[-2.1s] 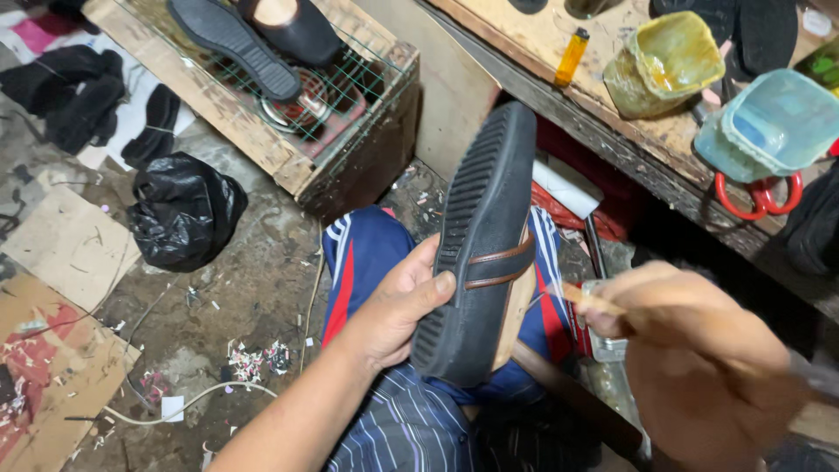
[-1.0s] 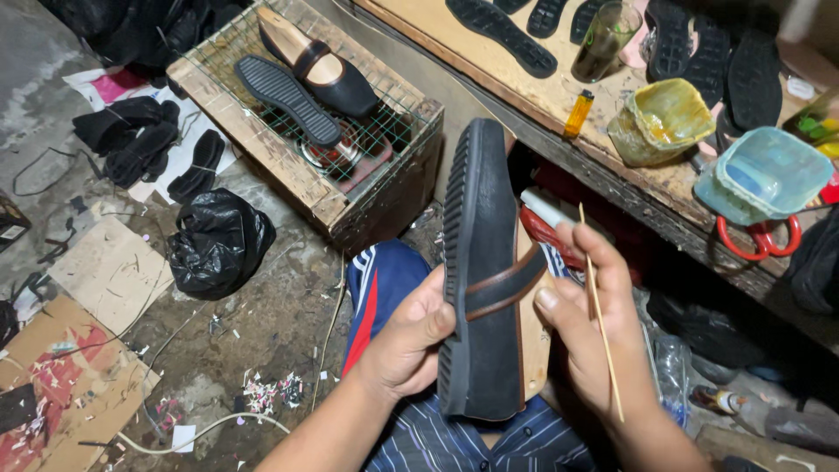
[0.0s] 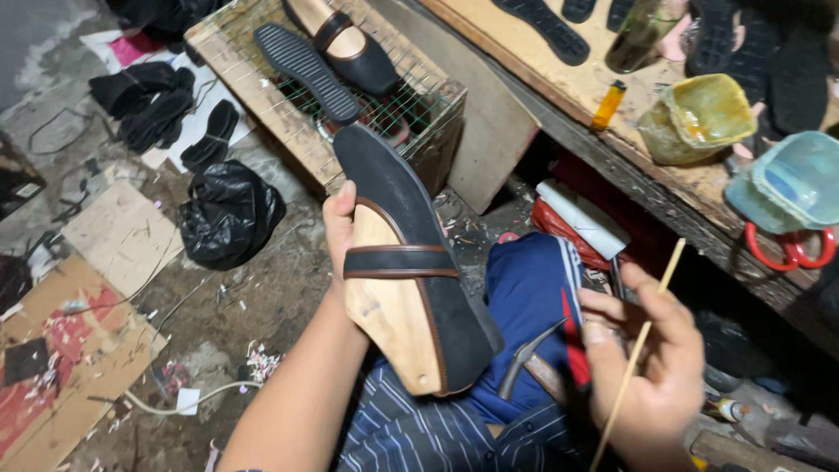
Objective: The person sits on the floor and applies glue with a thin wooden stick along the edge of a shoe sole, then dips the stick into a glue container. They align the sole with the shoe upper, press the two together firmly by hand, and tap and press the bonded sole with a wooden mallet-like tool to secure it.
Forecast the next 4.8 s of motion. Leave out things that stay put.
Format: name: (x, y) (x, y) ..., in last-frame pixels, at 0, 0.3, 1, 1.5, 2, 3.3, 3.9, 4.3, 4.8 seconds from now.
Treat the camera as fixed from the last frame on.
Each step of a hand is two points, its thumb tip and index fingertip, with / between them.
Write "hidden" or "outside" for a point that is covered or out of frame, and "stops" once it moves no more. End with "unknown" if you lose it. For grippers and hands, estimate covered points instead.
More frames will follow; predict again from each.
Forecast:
black strapped shoe with ribbed sole attached: (406, 262) (391, 272) (373, 283) (392, 287) (428, 289) (547, 333) (499, 297) (474, 291) (497, 296)
thin wooden stick: (638, 351) (641, 360) (626, 360) (778, 360) hidden outside hidden hidden hidden
left hand: (349, 185)/(408, 188) (332, 196)/(399, 195) (318, 208)/(388, 213) (346, 224)/(401, 225) (415, 244)/(439, 225) (537, 370)/(542, 294) (499, 331)/(516, 277) (480, 339)/(503, 286) (506, 338)/(515, 269)
right hand: (596, 329)/(644, 290) (611, 334)/(648, 294) (601, 332)/(629, 295) (705, 303)/(701, 286) outside (564, 373)/(597, 302) (570, 323)/(546, 298) (550, 321)/(534, 304) (546, 305)/(540, 297)

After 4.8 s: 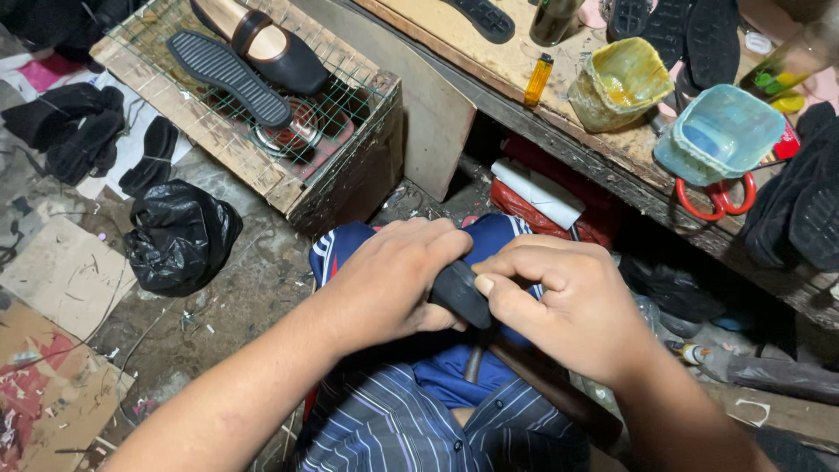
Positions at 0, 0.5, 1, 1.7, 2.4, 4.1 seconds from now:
black strapped shoe with ribbed sole attached: (446, 286) (496, 242) (488, 242) (440, 263) (435, 273) hidden
left hand: (460, 325)/(459, 256) (479, 293)/(482, 205) (468, 261)/(472, 218) (417, 275)/(425, 242) (412, 283)/(433, 274) (395, 262)/(389, 253)
right hand: (492, 288)/(487, 280) (477, 289)/(524, 195) (481, 293)/(509, 203) (437, 310)/(453, 220) (427, 320)/(452, 230) unknown

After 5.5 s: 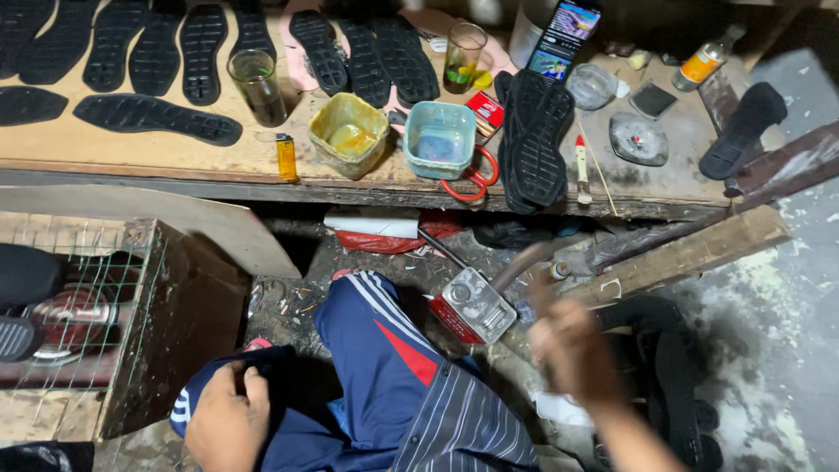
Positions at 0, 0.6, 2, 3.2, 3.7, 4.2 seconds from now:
wooden-handled cobbler's hammer: (540, 288) (674, 216) (661, 209) stops
light blue plastic tub: (439, 139) (439, 139) (439, 51) (412, 19) stops
yellow glue tub: (349, 134) (349, 134) (349, 134) (359, 156) (413, 239) (486, 306)
left hand: (252, 369)/(241, 365) (248, 369)/(234, 365) (262, 386)/(251, 381) (280, 392)/(268, 384) (271, 388)/(260, 385) (258, 382)/(245, 380)
right hand: (538, 334)/(548, 330) (656, 195)/(659, 214) (470, 93)/(486, 89) (413, 176)/(393, 158) (477, 274)/(466, 259) (510, 310)/(496, 301)

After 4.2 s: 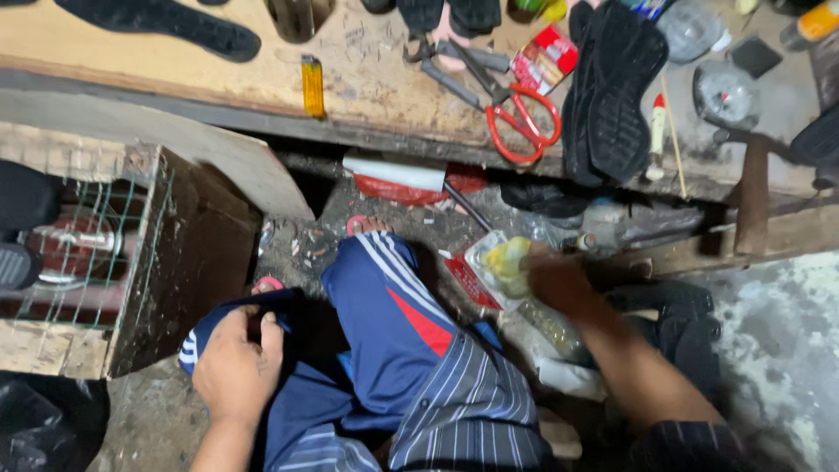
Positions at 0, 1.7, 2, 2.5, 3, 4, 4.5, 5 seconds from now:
yellow glue tub: (509, 265) (508, 248) stops
black strapped shoe upper with pink underside: hidden outside outside outside (282, 281) (236, 359) (259, 331) (385, 286)
left hand: (269, 317)/(256, 312) (250, 277)/(256, 276) (251, 275)/(253, 269) (274, 263)/(273, 248) (208, 291)/(207, 243) (222, 343)/(233, 311) (106, 373)/(184, 314) (284, 262)/(310, 244)
right hand: (531, 271)/(517, 259) outside outside (677, 139)/(689, 80) (380, 341)/(384, 256) (269, 324)/(256, 289) (410, 281)/(368, 294) (547, 272)/(550, 245)

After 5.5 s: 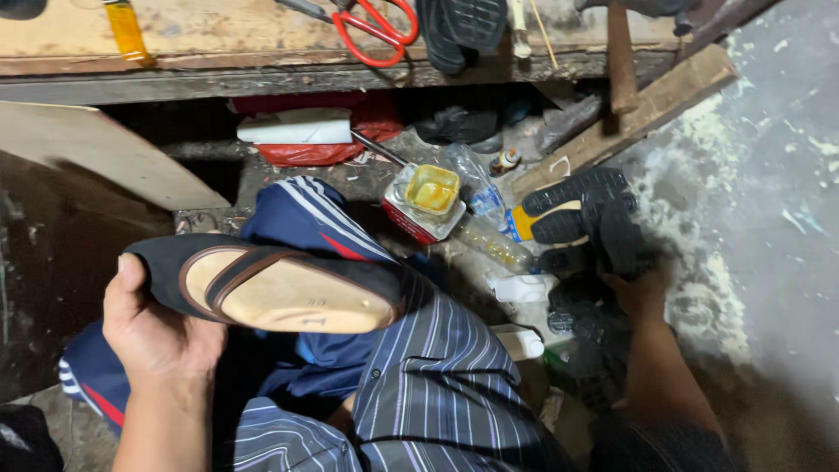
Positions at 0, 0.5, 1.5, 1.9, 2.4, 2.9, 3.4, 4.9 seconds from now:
black strapped shoe upper with pink underside: (269, 286) (276, 281) (286, 262) (288, 260) (240, 292) (171, 368) (135, 380) (214, 210)
black rubber sole: hidden hidden (618, 361) (610, 352) (473, 167) (314, 180) (345, 251) hidden
left hand: (124, 260)/(176, 243) (145, 252)/(191, 245) (158, 229)/(204, 214) (151, 236)/(195, 221) (92, 300)/(138, 277) (1, 445)/(40, 400) outside/(10, 452) outside
right hand: (593, 263)/(629, 241) (629, 259)/(646, 239) (611, 344)/(628, 314) (617, 357)/(628, 338) (493, 172)/(483, 143) (369, 137)/(322, 147) (372, 237)/(377, 252) (286, 224)/(243, 223)

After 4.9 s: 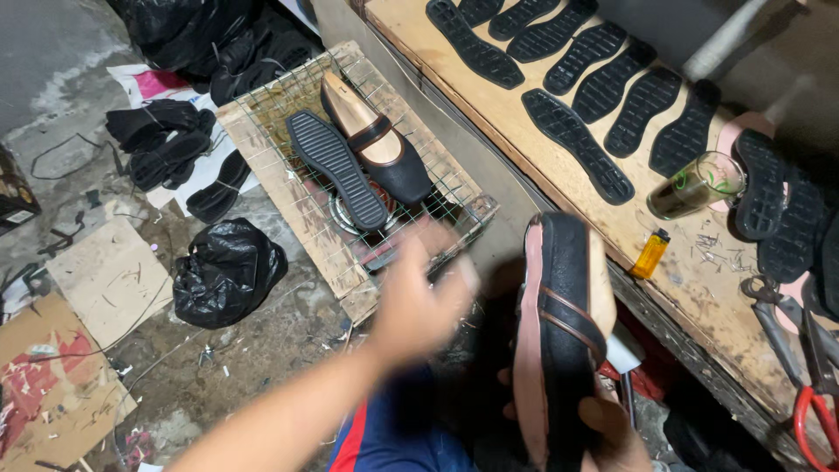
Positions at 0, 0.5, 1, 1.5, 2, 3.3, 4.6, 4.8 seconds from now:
black strapped shoe upper with pink underside: (561, 341) (561, 318) (401, 128) (376, 124) (390, 129) stops
black strapped shoe upper with pink underside: (374, 135) (360, 142) (282, 362) (360, 404) (362, 402) (351, 372) (360, 394) (366, 391)
black rubber sole: hidden hidden hidden hidden hidden (553, 441) (323, 142) (327, 146)
black rubber sole: (337, 169) (337, 169) (337, 169) (337, 169) (329, 169) (364, 264) (342, 273) (344, 272)
left hand: (466, 268)/(446, 242) (346, 102)/(346, 113) (270, 321)/(331, 305) (333, 365)/(403, 374) (329, 367)/(412, 367) (337, 333)/(386, 310) (362, 356)/(409, 353) (360, 358)/(411, 365)
right hand: (594, 407)/(548, 353) (616, 365)/(538, 323) (405, 196)/(421, 130) (389, 181)/(403, 109) (375, 232)/(387, 181) (578, 356)/(580, 340) (364, 194)/(357, 173) (381, 205)/(369, 185)

